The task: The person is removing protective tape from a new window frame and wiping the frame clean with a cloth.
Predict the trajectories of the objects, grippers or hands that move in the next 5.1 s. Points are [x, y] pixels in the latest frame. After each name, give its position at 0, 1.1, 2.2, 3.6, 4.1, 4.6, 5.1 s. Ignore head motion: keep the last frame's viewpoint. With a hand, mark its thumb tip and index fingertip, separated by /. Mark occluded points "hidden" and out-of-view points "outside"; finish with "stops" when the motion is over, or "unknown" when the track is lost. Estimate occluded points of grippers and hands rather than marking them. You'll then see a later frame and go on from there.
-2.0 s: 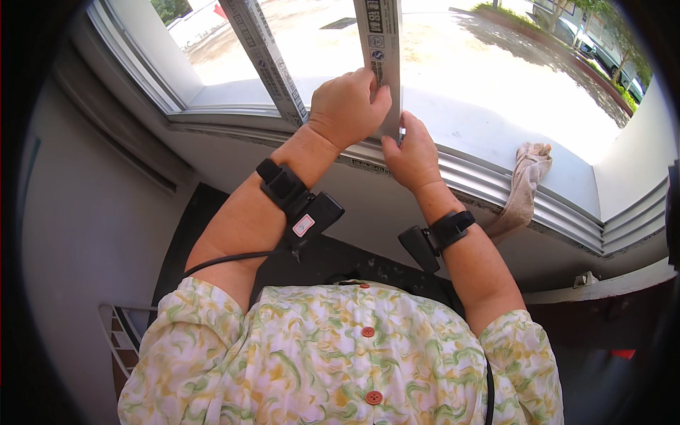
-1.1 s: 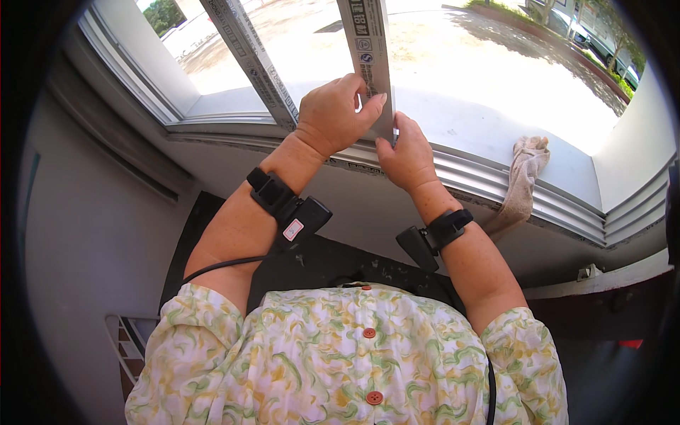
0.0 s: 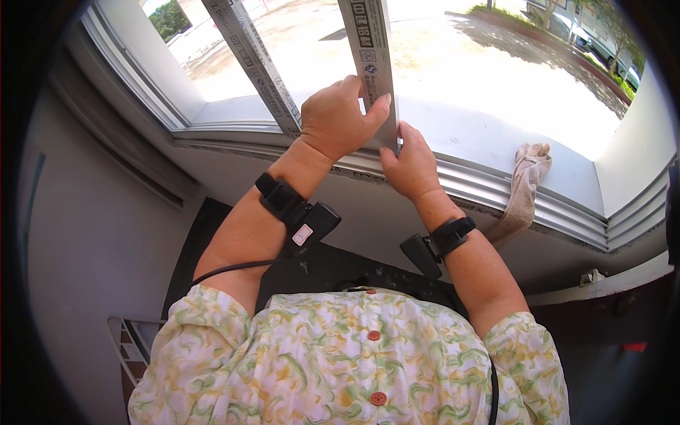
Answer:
left hand: [379, 94]/[360, 92] [355, 94]/[347, 98] [351, 38]/[374, 55] [343, 203]/[338, 202] [377, 111]/[367, 90] [371, 119]/[370, 102] [375, 130]/[374, 104]
right hand: [385, 147]/[395, 126] [395, 137]/[405, 118] [368, 72]/[360, 77] [398, 75]/[411, 65] [400, 73]/[407, 64] [396, 76]/[405, 70] [394, 72]/[407, 68]

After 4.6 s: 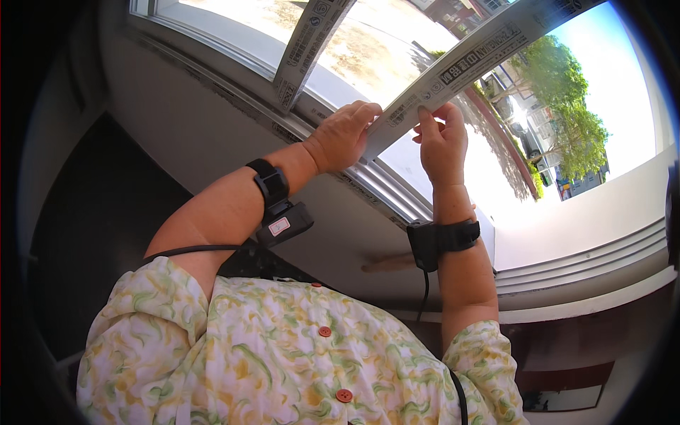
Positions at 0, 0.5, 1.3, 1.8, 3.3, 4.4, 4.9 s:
beige cleaning cloth: [389, 262] [389, 262] [389, 262] [389, 262] [389, 262] [389, 262] [444, 227]
left hand: [366, 121]/[380, 108] [362, 132]/[381, 111] [360, 137]/[379, 114] [359, 138]/[378, 112] [487, 7]/outside [407, 109]/[391, 102] [282, 182]/[271, 181]
right hand: [420, 105]/[426, 104] [422, 102]/[430, 104] [432, 101]/[427, 102] [428, 102]/[424, 95] [402, 106]/[400, 106] [436, 182]/[442, 168] [465, 210]/[474, 207]

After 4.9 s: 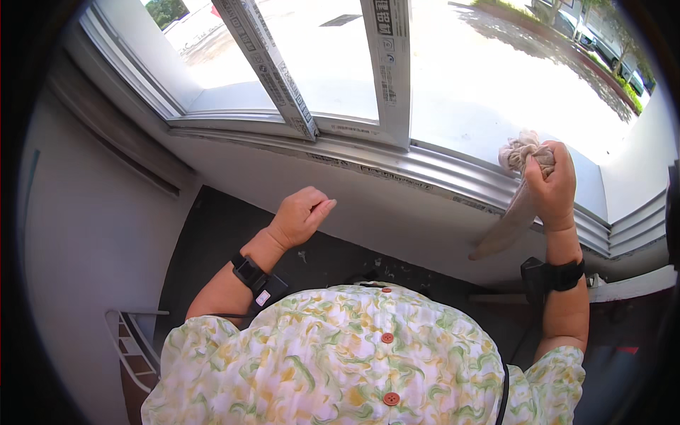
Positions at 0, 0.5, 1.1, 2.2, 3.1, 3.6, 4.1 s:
beige cleaning cloth: [523, 186] [310, 0] [442, 131] [503, 200] [419, 192] [368, 140] [446, 180]
left hand: [331, 200]/[324, 202] [307, 205]/[302, 207] [266, 213]/[267, 214] [273, 228]/[275, 231] [302, 192]/[301, 199] [384, 187]/[393, 132] [424, 184]/[436, 158]

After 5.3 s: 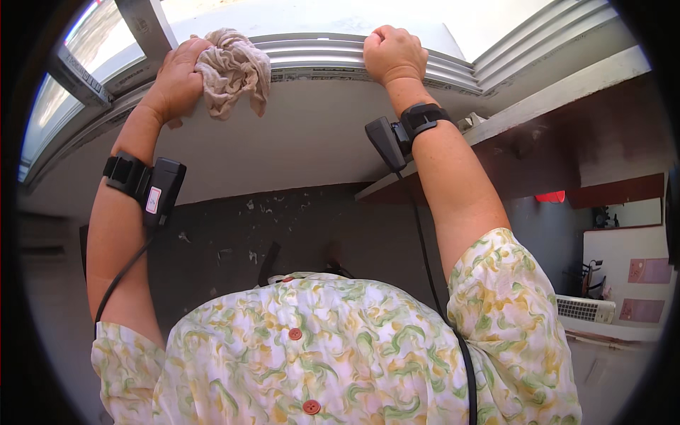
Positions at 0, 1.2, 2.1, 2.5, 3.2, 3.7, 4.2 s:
beige cleaning cloth: [232, 72] [213, 72] [226, 74] [223, 73] [216, 78] [223, 68] [323, 53]
dark red door with white edge: [537, 149] [545, 153] [638, 282] [603, 277] stops
left hand: [207, 66]/[207, 42] [197, 65]/[192, 44] [211, 68]/[201, 51] [213, 66]/[204, 53] [205, 72]/[197, 49] [208, 57]/[201, 38] [335, 68]/[335, 43]
right hand: [376, 33]/[374, 34] [447, 123]/[465, 115] [477, 125]/[481, 106] [525, 58]/[558, 53] [523, 66]/[537, 57] [433, 128]/[430, 123] [429, 68]/[426, 61]

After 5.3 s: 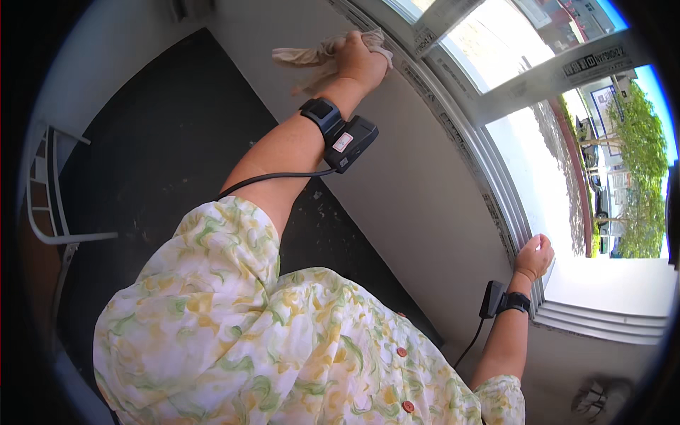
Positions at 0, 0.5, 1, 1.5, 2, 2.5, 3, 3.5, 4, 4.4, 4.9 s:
beige cleaning cloth: [324, 58] [421, 161] [455, 174] [207, 229] [535, 186] [507, 196] [509, 196] [339, 267] [262, 334] [288, 341] [379, 353]
left hand: [374, 50]/[355, 33] [442, 207]/[443, 192] [452, 185]/[462, 165] [229, 222]/[226, 206] [534, 179]/[546, 148] [500, 202]/[511, 179] [500, 199]/[517, 188] [326, 258]/[340, 262] [255, 332]/[265, 325] [284, 347]/[288, 334] [378, 354]/[381, 346]
right hand: [538, 233]/[540, 233] [539, 235]/[538, 232] [537, 235]/[536, 233] [549, 228]/[550, 226] [509, 249]/[523, 241] [450, 293]/[461, 283] [329, 393]/[332, 389] [273, 391]/[273, 389] [273, 409]/[273, 407] outside outside

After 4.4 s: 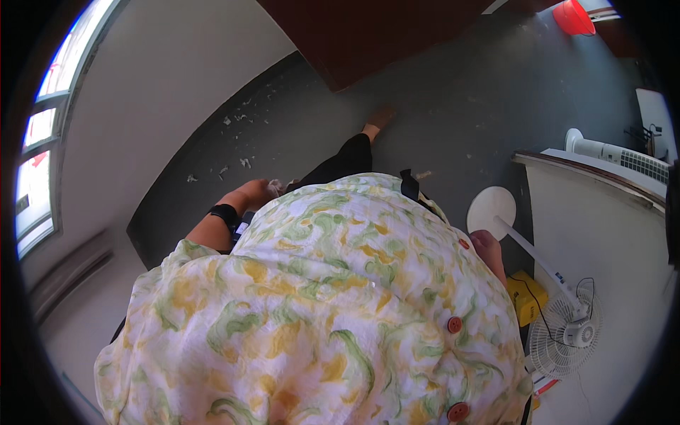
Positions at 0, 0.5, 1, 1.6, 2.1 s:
beige cleaning cloth: [277, 188] [347, 79] [433, 39] [483, 32] [549, 19]
left hand: [276, 196]/[274, 186] [340, 80]/[338, 75] [429, 37]/[418, 23] [484, 30]/[474, 24] [554, 18]/[545, 10]
right hand: [472, 238]/[471, 236] [496, 233]/[495, 235] [523, 209]/[520, 211] [604, 118]/[602, 121] [591, 159]/[588, 161]

